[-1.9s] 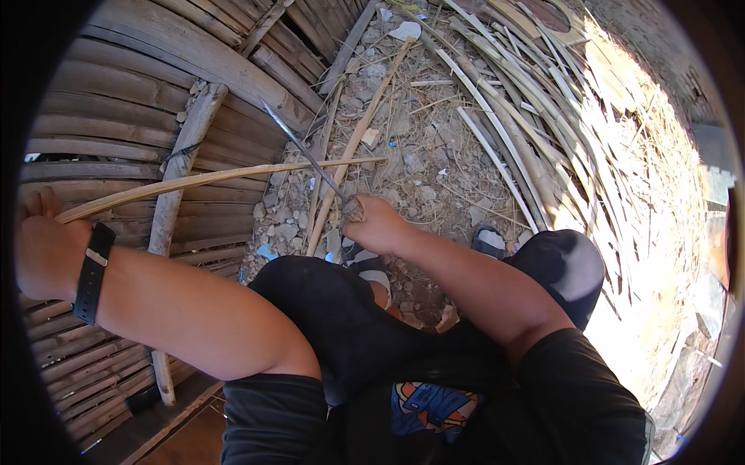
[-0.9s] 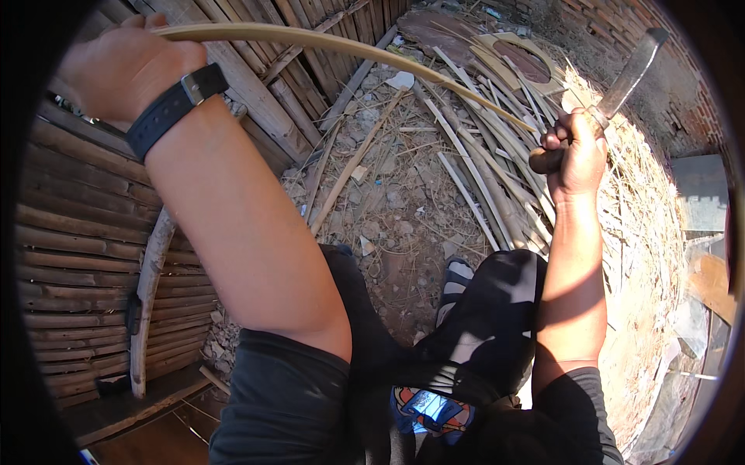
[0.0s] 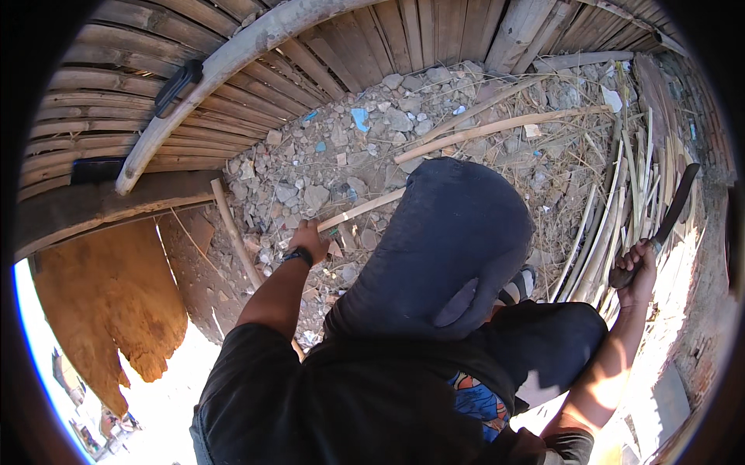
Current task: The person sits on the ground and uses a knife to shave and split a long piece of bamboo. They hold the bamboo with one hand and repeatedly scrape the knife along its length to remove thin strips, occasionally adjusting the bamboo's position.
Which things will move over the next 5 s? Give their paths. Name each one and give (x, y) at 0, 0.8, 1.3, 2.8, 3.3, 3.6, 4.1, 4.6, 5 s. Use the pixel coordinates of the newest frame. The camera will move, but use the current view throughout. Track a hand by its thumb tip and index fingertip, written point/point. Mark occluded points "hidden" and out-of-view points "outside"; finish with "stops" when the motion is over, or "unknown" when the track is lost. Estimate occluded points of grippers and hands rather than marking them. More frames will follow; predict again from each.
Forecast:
long knife with dark handle: (663, 227) (652, 189) (661, 160) (665, 201) (644, 176) (615, 141) (546, 99) (511, 136) (544, 154)
pale flat bamboo strip: (370, 206) (341, 184) (396, 109) (705, 150) hidden (696, 167) (714, 209) (697, 202) (707, 220)
left hand: (328, 238)/(316, 223) (288, 199)/(284, 191) (328, 122)/(309, 108) unknown
right hand: (643, 242)/(642, 245) (630, 220)/(632, 223) (634, 198)/(632, 199) (645, 203)/(637, 179) (619, 199)/(614, 191) (594, 164)/(590, 171) (514, 165)/(515, 160) (485, 189)/(488, 183) (517, 179)/(517, 179)

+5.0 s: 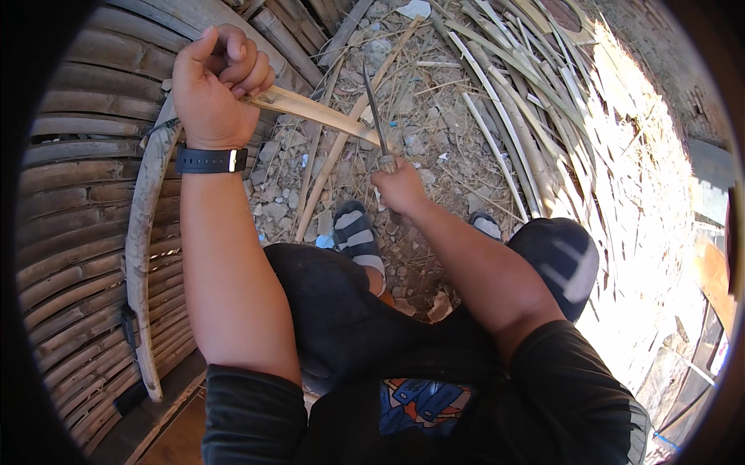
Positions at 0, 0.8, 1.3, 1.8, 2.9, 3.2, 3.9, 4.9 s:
long knife with dark handle: (380, 130) (335, 128) (346, 141) (322, 135) (383, 161) (346, 134) (373, 153) (396, 75)
pale flat bamboo strip: (309, 109) (323, 117) (312, 119) (314, 123) (311, 117) (324, 115) (301, 113) (360, 114)
left hand: (210, 32)/(231, 56) (228, 37)/(248, 53) (198, 52)/(231, 60) (192, 61)/(228, 65) (205, 50)/(243, 57) (213, 41)/(249, 50) (163, 57)/(200, 56) (334, 19)/(338, 45)
right hand: (375, 176)/(381, 170) (354, 195)/(354, 183) (354, 209)/(357, 197) (344, 202)/(350, 188) (383, 208)/(388, 205) (367, 199)/(372, 190) (377, 200)/(384, 192) (409, 138)/(420, 124)

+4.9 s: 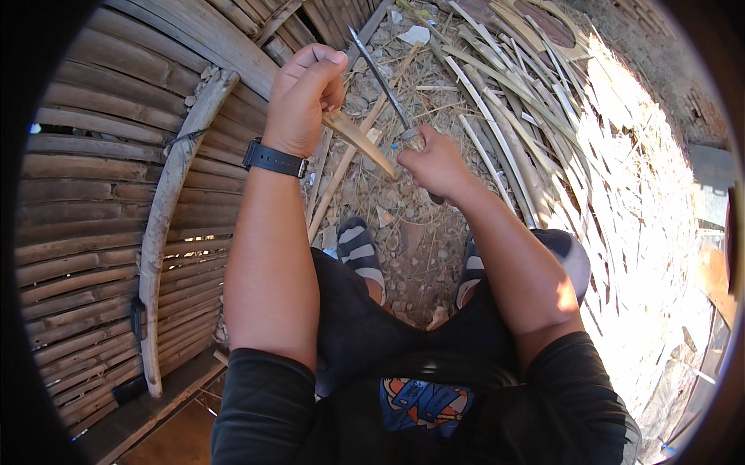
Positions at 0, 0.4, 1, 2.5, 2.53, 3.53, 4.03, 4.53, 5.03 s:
long knife with dark handle: (391, 99) (373, 135) (377, 155) (356, 161) (350, 154) (318, 154) (330, 174) (335, 154) (331, 141)
pale flat bamboo strip: (352, 133) (339, 134) (333, 135) (328, 140) (326, 139) (320, 143) (317, 144) (321, 134) (331, 137)
left hand: (329, 53)/(333, 75) (286, 60)/(308, 84) (288, 61)/(295, 84) (246, 68)/(265, 74) (246, 67)/(266, 73) (225, 82)/(246, 84) (213, 94)/(237, 92) (241, 73)/(255, 72) (250, 73)/(264, 65)
right hand: (403, 156)/(413, 143) (379, 170)/(392, 175) (390, 205)/(396, 191) (364, 223)/(374, 209) (360, 224)/(370, 209) (342, 223)/(352, 204) (354, 230)/(360, 209) (354, 218)/(362, 202) (354, 205)/(364, 189)

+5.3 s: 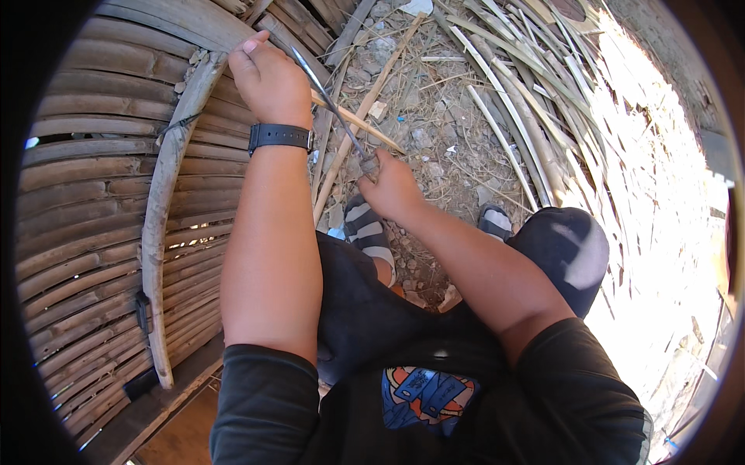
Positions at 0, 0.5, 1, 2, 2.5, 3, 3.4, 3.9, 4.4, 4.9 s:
long knife with dark handle: (336, 114) (348, 120) (374, 141) (391, 158) (395, 164) (395, 158) (321, 80) (368, 61) (366, 43) (315, 65)
pale flat bamboo strip: (341, 112) (340, 113) (332, 115) (330, 118) (326, 113) (321, 106) (255, 81) (220, 74) (225, 57) (255, 53)
left hand: (251, 49)/(262, 40) (242, 56)/(253, 45) (228, 62)/(236, 49) (228, 67)/(230, 58) (228, 62)/(235, 51) (235, 49)/(256, 58) (85, 145)/(113, 131) (50, 200)/(67, 186) (35, 215)/(50, 203) (49, 182)/(67, 172)
right hand: (363, 186)/(375, 169) (364, 188)/(374, 172) (380, 189)/(391, 179) (401, 203)/(413, 195) (396, 205)/(408, 195) (392, 198)/(401, 201) (373, 152)/(388, 131) (418, 133)/(428, 111) (411, 127)/(424, 104) (392, 135)/(398, 108)

